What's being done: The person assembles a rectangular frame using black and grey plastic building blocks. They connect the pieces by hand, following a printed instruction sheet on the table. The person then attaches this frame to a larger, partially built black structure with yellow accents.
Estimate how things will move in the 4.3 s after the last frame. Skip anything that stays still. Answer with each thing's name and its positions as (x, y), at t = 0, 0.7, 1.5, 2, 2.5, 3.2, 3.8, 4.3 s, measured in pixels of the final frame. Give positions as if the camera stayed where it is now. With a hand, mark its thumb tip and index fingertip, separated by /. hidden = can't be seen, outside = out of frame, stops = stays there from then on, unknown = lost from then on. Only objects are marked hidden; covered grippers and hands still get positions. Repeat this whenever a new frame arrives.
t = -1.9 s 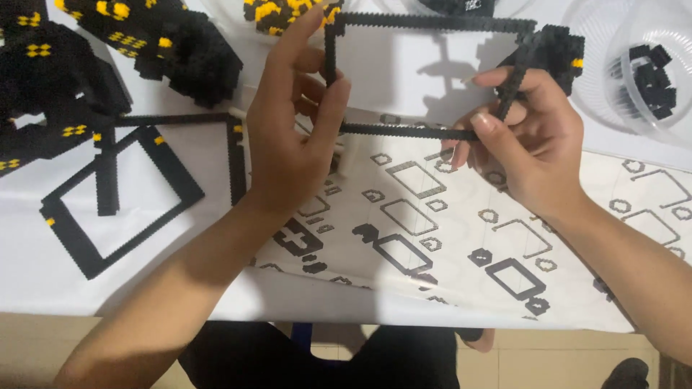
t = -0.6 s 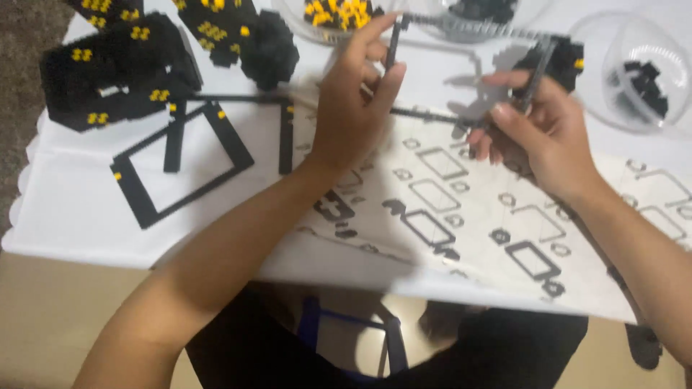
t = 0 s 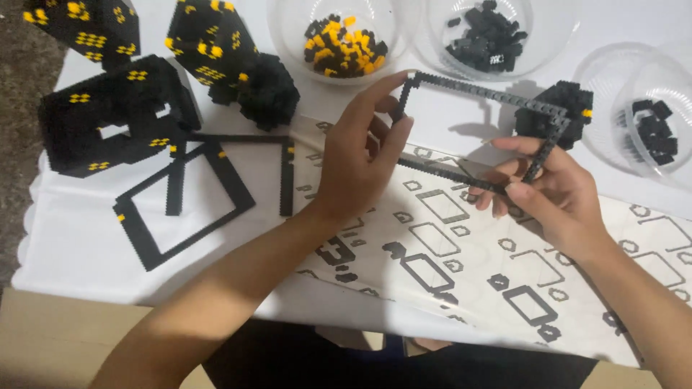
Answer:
thin black rectangular block frame: (478, 134) (465, 145) (467, 141) (467, 143) (460, 144) (473, 130) (475, 130) (487, 119)
left hand: (405, 126)/(403, 83) (403, 125)/(403, 98) (401, 125)/(401, 97) (397, 126)/(398, 100) (287, 217)/(283, 193) (207, 244)/(165, 182) (198, 228)/(180, 192) (92, 190)/outside
right hand: (512, 187)/(496, 146) (511, 183)/(486, 153) (521, 171)/(493, 148) (518, 175)/(489, 152) (510, 182)/(482, 153) (525, 171)/(493, 148) (514, 187)/(489, 156) (532, 171)/(503, 144)

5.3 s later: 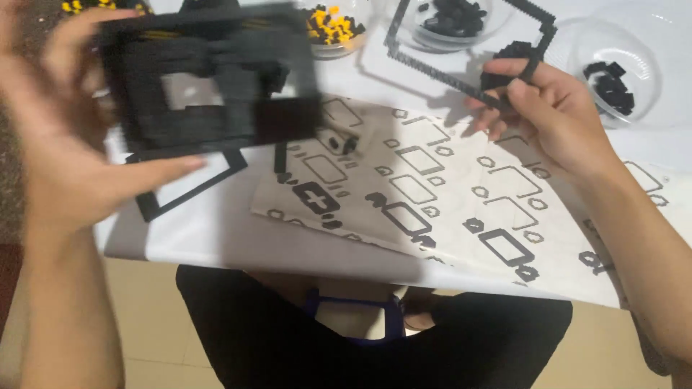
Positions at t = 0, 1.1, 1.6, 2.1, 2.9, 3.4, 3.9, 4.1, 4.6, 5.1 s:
thin black rectangular block frame: (470, 41) (508, 64) (515, 76) (523, 88) (531, 90) (525, 91) (478, 84) (459, 81) (447, 120) (441, 124)
large hollow black block structure with yellow accents: (208, 81) (438, 131) (438, 133) (438, 133) (438, 114) (435, 115) (436, 131) stops
left hand: (199, 160)/outside (402, 176)/(406, 75) (393, 161)/(396, 67) (389, 123)/(380, 69) (385, 143)/(385, 74) (385, 151)/(391, 81) (381, 166)/(383, 72) (377, 142)/(371, 26) (392, 166)/(405, 56) (389, 166)/(411, 74)
right hand: (510, 89)/(485, 68) (519, 75)/(516, 64) (538, 77)/(531, 63) (539, 81)/(527, 89) (551, 81)/(526, 76) (541, 80)/(519, 87) unknown

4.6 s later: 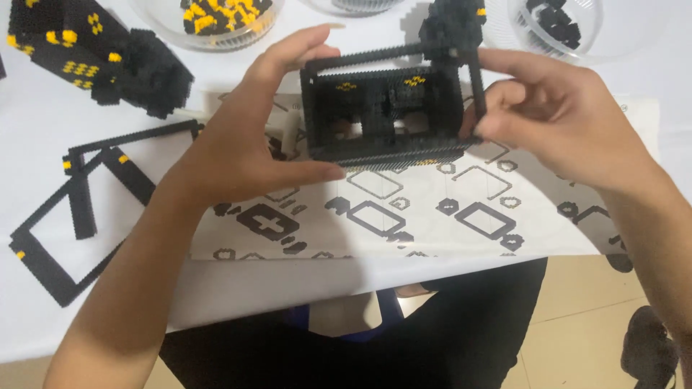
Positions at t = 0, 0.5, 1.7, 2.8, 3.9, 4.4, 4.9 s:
thin black rectangular block frame: (394, 104) (388, 110) (385, 117) (356, 65) (350, 118) (354, 116) (276, 13)
large hollow black block structure with yellow accents: (385, 117) (388, 114) (386, 123) (386, 123) outside outside outside
left hand: (343, 177)/(322, 35) (339, 175)/(337, 55) (332, 181)/(327, 53) (323, 129)/outside (341, 181)/(335, 58) (331, 185)/(334, 45) (281, 85)/outside
right hand: (482, 121)/(472, 57) (460, 159)/(455, 54) (456, 179)/(441, 54) (428, 174)/(473, 20) outside outside outside

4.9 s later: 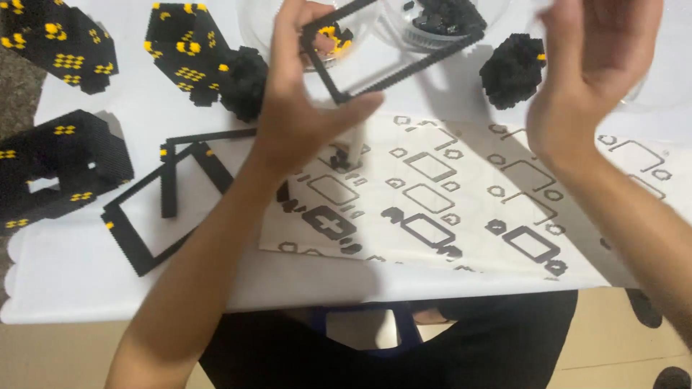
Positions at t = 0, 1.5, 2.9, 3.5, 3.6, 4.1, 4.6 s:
thin black rectangular block frame: (391, 41) (429, 184) stops
wide-sided black rectangular frame with yellow dots: (171, 207) (171, 207) (171, 207) (166, 207) (158, 201) (119, 214) (133, 220)
U-shaped black block frame with yellow dots: (222, 136) (222, 136) (222, 136) (222, 136) (225, 136) (223, 154) (224, 164)
left hand: (378, 98)/(322, 5) (396, 230)/(424, 124) (172, 229)/(155, 202) (132, 264)/(117, 249) (112, 262)/(94, 248) (29, 252)/(46, 245) (12, 209)/(28, 208)
right hand: outside (448, 149)/(442, 130) (452, 143)/(443, 128) (451, 147)/(441, 128) (451, 148)/(442, 129) (449, 147)/(440, 133) (450, 149)/(440, 135)

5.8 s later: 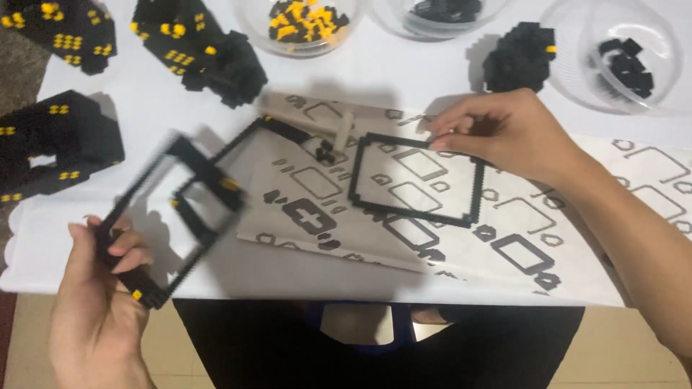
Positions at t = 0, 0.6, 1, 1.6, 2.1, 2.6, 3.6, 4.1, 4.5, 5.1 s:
wide-sided black rectangular frame with yellow dots: (171, 219) (279, 131) (407, 153) (398, 113) (408, 73) (391, 56) (394, 56) (393, 55) (391, 57) (431, 93)
left hand: (76, 224)/(93, 222) (136, 154)/(160, 165) (374, 158)/(398, 175) (407, 172)/(409, 171) (329, 61)/(321, 20) (313, 47)/(308, 16) (318, 50)/(306, 18) (316, 50)/(307, 16) (315, 49)/(308, 22) (356, 95)/(348, 39)
right hand: (437, 148)/(428, 132) (439, 150)/(431, 132) (469, 97)/(436, 97) (480, 105)/(456, 86) (497, 81)/(482, 55) (460, 115)/(448, 83) (466, 113)/(468, 99) (473, 110)/(467, 95) (476, 108)/(473, 88) (513, 147)/(501, 127)

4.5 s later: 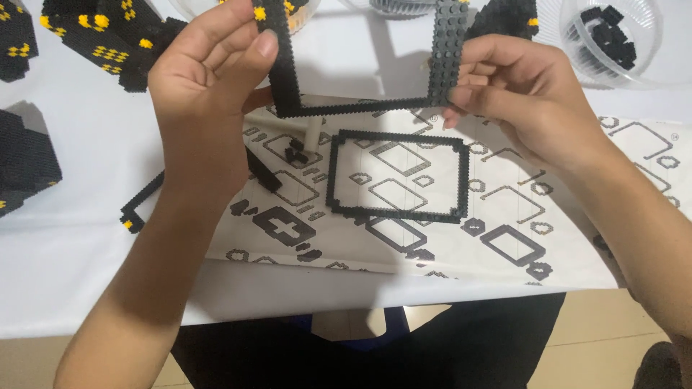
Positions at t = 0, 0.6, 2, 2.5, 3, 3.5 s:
wide-sided black rectangular frame with yellow dots: (361, 43) (408, 83) (409, 132) (400, 152) (401, 156) (396, 156)
left hand: (268, 39)/(256, 4) (323, 92)/(308, 24) (358, 201)/(362, 59) (347, 215)/(358, 100) stops
right hand: (459, 97)/(455, 74) (502, 138)/(488, 117) (497, 187)/(483, 143) (474, 213)/(468, 125) (472, 216)/(466, 139) (464, 216)/(455, 127)

